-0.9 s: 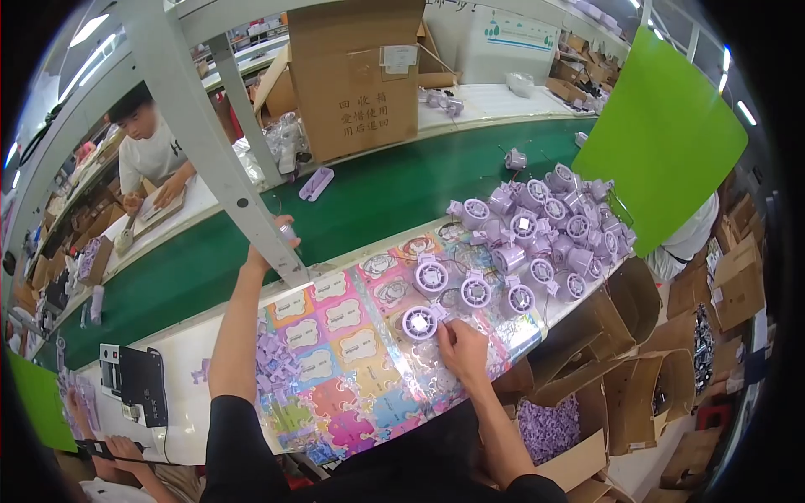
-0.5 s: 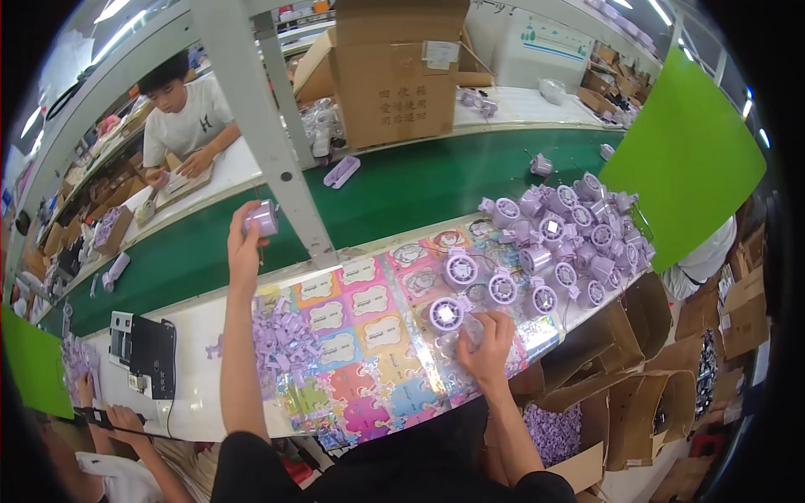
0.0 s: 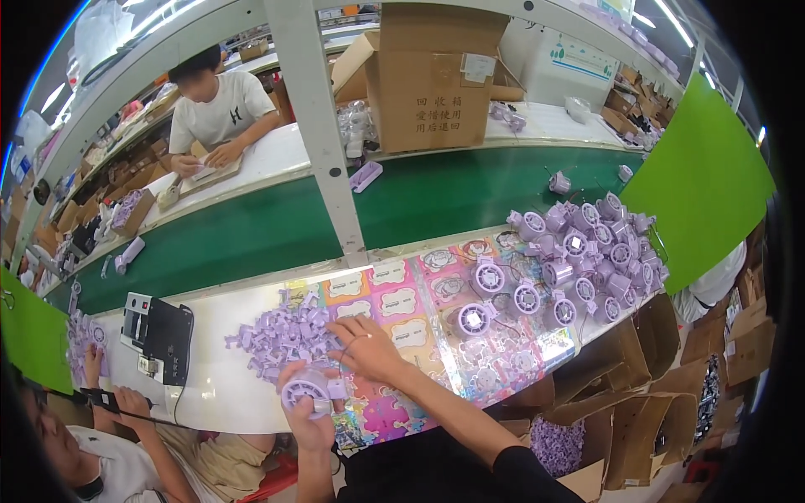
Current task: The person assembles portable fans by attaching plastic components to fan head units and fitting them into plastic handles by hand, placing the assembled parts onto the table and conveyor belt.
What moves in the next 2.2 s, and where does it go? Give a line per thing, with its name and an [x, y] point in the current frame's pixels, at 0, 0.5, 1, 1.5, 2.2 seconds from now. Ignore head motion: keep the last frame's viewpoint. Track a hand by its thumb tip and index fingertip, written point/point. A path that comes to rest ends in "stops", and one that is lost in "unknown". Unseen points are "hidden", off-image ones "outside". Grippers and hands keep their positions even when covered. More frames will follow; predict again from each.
purple round fan head unit: [306, 391] [332, 385] [332, 381] [331, 377] [334, 386]
small purple plastic connector piece: hidden [353, 332] [362, 327] [361, 359] [357, 370]
left hand: [306, 397]/[296, 360] [333, 385]/[325, 360] [333, 380]/[322, 359] [333, 373]/[324, 358] [340, 381]/[324, 364]
right hand: [335, 353]/[333, 325] [342, 344]/[347, 318] [360, 332]/[358, 320] [378, 382]/[364, 364] [365, 371]/[365, 355]

